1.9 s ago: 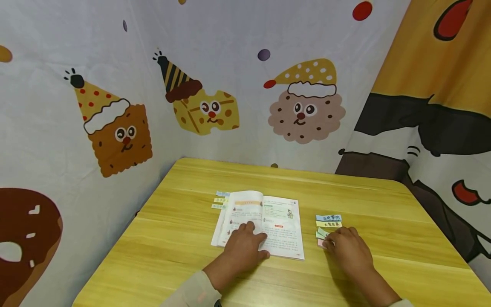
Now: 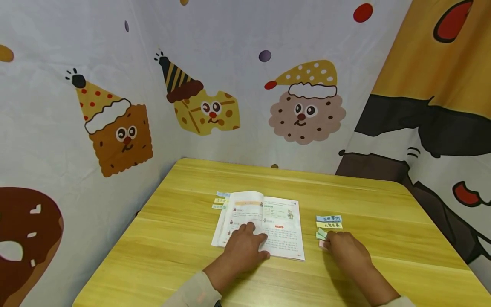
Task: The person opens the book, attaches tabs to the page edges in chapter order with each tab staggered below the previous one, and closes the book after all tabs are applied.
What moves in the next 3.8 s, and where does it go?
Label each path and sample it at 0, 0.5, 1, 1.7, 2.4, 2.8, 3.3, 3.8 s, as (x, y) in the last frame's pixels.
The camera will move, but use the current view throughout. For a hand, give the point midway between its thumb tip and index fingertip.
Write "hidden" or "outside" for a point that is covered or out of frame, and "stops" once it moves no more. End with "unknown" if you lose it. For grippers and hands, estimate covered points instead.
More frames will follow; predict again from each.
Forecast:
pink index tab with handwriting: (324, 244) (324, 245) (323, 241) (318, 223) (304, 220) stops
right hand: (328, 247) (329, 248) (331, 240) (320, 221) (303, 220) stops

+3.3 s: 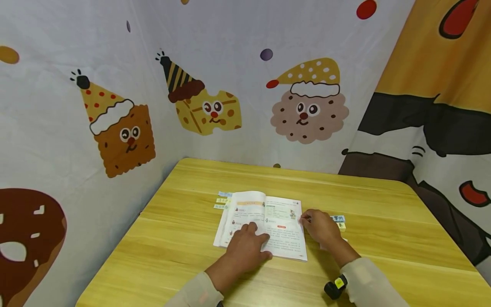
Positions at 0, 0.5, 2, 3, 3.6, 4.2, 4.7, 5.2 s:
left hand: (271, 249) (271, 249) (271, 249) (271, 248) (269, 247) (255, 245) (241, 233) (231, 224)
right hand: (302, 221) (302, 221) (302, 226) (303, 266) stops

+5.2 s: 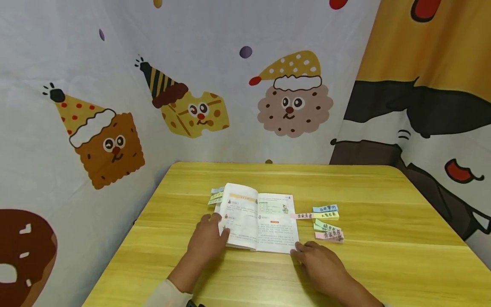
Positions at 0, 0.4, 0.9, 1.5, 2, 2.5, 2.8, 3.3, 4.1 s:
illustrated paperback book: (257, 220) (256, 219) (266, 220) (271, 220) stops
left hand: (225, 225) (230, 215) (264, 225) (272, 251) (273, 257) stops

